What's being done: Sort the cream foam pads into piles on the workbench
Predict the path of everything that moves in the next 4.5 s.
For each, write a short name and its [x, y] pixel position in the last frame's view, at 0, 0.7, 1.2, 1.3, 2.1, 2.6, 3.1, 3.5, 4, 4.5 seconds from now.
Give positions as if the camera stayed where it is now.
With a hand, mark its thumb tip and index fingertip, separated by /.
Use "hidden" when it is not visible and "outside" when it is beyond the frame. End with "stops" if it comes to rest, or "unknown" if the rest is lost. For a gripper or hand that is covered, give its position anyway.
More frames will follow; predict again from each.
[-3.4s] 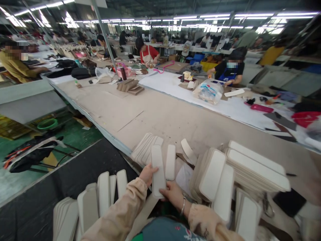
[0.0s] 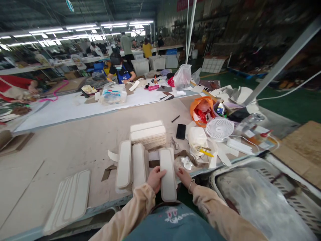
cream foam pad: [168, 174] [169, 167] hidden hidden hidden hidden hidden hidden hidden hidden
small stack of cream foam pads: hidden [169, 168] [174, 170] [175, 165] [159, 170] [139, 167] [137, 167] [133, 166] stops
left hand: [167, 170]/[164, 170] [167, 167]/[162, 165] [171, 169]/[172, 168] [171, 167]/[173, 167] [154, 174]/[148, 166] [122, 170]/[115, 165] [122, 173]/[118, 166] stops
right hand: [175, 171]/[177, 169] [173, 169]/[174, 166] [170, 168]/[172, 163] [173, 167]/[173, 160] [155, 168]/[155, 160] [139, 163]/[141, 157] [138, 161]/[142, 152] [134, 185]/[137, 159] [143, 189]/[133, 173] [141, 185]/[132, 176]

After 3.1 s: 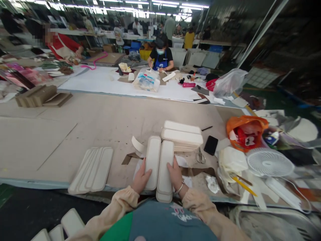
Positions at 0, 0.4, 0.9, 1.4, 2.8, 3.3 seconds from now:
small stack of cream foam pads: [166, 169] [162, 166] [162, 169] [163, 169] [160, 161] [160, 161]
left hand: [150, 169]/[145, 158] [149, 170]/[144, 160] [149, 171]/[145, 160] [149, 171]/[146, 161] [150, 170]/[147, 157] [137, 159]/[136, 155]
right hand: [168, 164]/[172, 154] [162, 188]/[170, 163] [171, 197]/[165, 177] [169, 192]/[162, 178] [170, 195]/[161, 181] [182, 185]/[182, 171]

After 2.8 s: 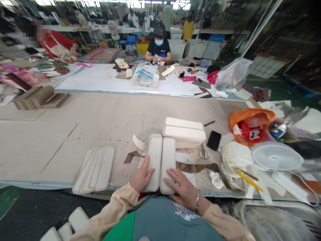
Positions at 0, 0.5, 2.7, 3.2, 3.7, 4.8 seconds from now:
brown fabric strip: [196, 168] [196, 168] [192, 162] [181, 152] [193, 151] [151, 154]
left hand: [152, 169]/[149, 156] [139, 158]/[138, 154] [140, 151]/[139, 149] unknown
right hand: [174, 194]/[165, 180] [186, 182]/[185, 169] [215, 151]/[215, 143] [175, 150]/[176, 144] [196, 146]/[197, 142] [144, 157]/[143, 157]

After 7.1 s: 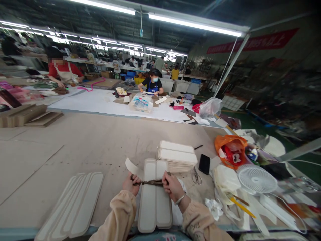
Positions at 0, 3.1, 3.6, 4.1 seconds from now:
brown fabric strip: [152, 182] hidden [154, 192] [154, 191]

